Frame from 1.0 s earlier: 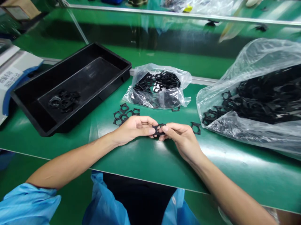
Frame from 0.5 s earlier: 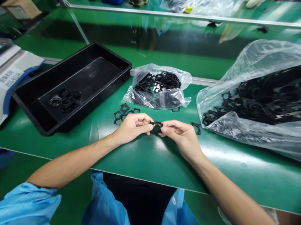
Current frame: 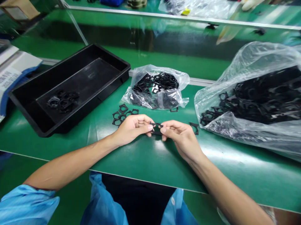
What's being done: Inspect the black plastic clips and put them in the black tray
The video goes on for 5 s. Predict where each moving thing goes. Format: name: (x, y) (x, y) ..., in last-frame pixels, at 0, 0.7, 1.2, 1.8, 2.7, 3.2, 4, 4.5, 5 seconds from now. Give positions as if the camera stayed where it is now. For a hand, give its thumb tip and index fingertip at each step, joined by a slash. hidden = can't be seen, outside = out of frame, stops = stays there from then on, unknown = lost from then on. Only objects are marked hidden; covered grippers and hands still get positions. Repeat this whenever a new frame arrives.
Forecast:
black plastic clip: (157, 129) (159, 133) (158, 133) (141, 123) hidden hidden hidden hidden hidden
black plastic clip: (194, 128) (194, 128) (194, 128) (194, 128) (182, 127) (161, 128) (157, 125) (158, 127) (160, 122)
black plastic clip: hidden hidden hidden hidden (126, 118) (157, 123) (152, 123) (153, 126) (153, 123)
left hand: (158, 126)/(154, 125) (156, 131)/(154, 130) (157, 132)/(155, 131) (138, 121)/(140, 121) (124, 121)/(130, 118) (154, 126)/(160, 120) (151, 126)/(156, 119) (153, 128)/(159, 122) (152, 126)/(157, 120)
right hand: (160, 127)/(161, 127) (164, 133)/(162, 132) (162, 135)/(161, 130) (162, 130)/(156, 123) (186, 128)/(182, 132) (158, 123)/(159, 130) (159, 123)/(160, 119) (159, 122)/(159, 123) (162, 120)/(163, 122)

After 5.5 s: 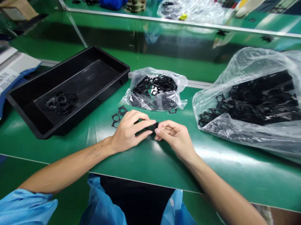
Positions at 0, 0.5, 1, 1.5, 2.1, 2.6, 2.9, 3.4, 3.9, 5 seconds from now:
left hand: (151, 129)/(155, 122) (151, 129)/(156, 123) (152, 129)/(151, 121) (149, 125)/(148, 122) (150, 128)/(148, 129) (151, 130)/(152, 128) (151, 131)/(150, 129) (150, 125)/(146, 125) (153, 130)/(149, 127) (154, 134)/(151, 130)
right hand: (153, 128)/(157, 129) (154, 129)/(157, 131) (155, 128)/(158, 133) (156, 130)/(157, 134) (156, 131)/(161, 137) (157, 122)/(161, 133) (158, 121)/(159, 134) (156, 129)/(158, 127) (157, 130)/(159, 130) (155, 131)/(158, 136)

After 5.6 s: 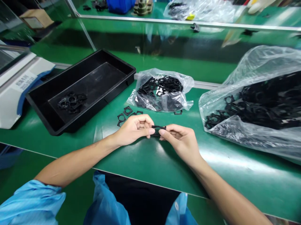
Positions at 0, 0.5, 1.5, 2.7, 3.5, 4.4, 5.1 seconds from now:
left hand: (159, 131)/(151, 128) (159, 135)/(162, 128) (157, 131)/(154, 126) (156, 131)/(154, 123) (156, 137)/(152, 136) (159, 130)/(156, 125) (158, 129)/(153, 127)
right hand: (158, 130)/(162, 136) (158, 130)/(160, 133) (158, 130)/(157, 131) (159, 127)/(160, 138) (155, 131)/(156, 140) (159, 127)/(158, 133) (159, 128)/(158, 131)

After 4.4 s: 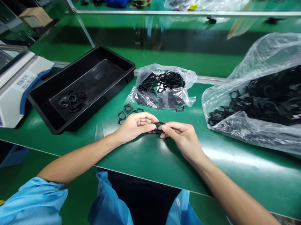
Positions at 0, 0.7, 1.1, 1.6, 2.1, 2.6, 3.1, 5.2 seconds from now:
black plastic clip: (159, 128) (159, 128) (158, 126) (158, 126) (160, 131) (158, 131) (160, 121) hidden
black plastic clip: (158, 127) (158, 127) (158, 125) (157, 125) (159, 131) (158, 131) (159, 120) hidden
left hand: (159, 127)/(157, 123) (159, 126)/(154, 125) (159, 126)/(154, 123) (158, 126)/(153, 124) (156, 134)/(160, 131) (153, 128)/(156, 129) (157, 119)/(156, 116) (154, 113)/(155, 110)
right hand: (159, 124)/(159, 131) (160, 125)/(159, 128) (160, 126)/(161, 124) (160, 127)/(162, 128) (162, 128)/(159, 126) (161, 132)/(159, 127) (163, 123)/(163, 119) unknown

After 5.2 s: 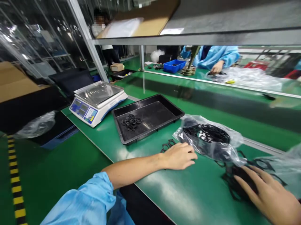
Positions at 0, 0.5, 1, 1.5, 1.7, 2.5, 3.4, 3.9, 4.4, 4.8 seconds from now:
black plastic clip: hidden hidden hidden (200, 192) (203, 189) (205, 187) (201, 185) (205, 180) (203, 180) (204, 182)
black plastic clip: hidden hidden hidden hidden hidden hidden (185, 161) (186, 158) (191, 162) (198, 170)
left hand: (194, 161)/(194, 159) (194, 161)/(195, 159) (190, 158)/(188, 154) (182, 158)/(181, 158) (183, 164)/(184, 162) (187, 164)/(182, 166) (193, 163)/(191, 162) (191, 159)/(192, 158) (197, 164)/(198, 163) (198, 172)/(204, 166)

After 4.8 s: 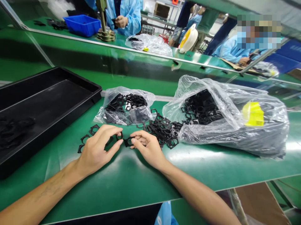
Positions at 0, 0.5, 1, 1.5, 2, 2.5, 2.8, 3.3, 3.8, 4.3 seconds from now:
black plastic clip: (119, 136) (123, 139) (120, 134) (125, 136) (125, 137) (124, 139) (125, 140) (124, 139) (124, 140) (126, 142)
left hand: (119, 137)/(122, 130) (122, 140)/(127, 133) (120, 136)/(124, 128) (124, 140)/(127, 131) (123, 139)/(127, 131) (124, 140)/(127, 133) (123, 141)/(128, 134) (122, 140)/(127, 135) (123, 141)/(128, 135) (124, 145)/(128, 138)
right hand: (130, 139)/(130, 137) (132, 140)/(132, 141) (130, 136)/(134, 137) (127, 138)/(132, 140) (130, 133)/(130, 140) (126, 140)/(129, 140) (126, 140)/(130, 140) (126, 140)/(130, 141) (125, 140)/(129, 141) (129, 142)/(131, 148)

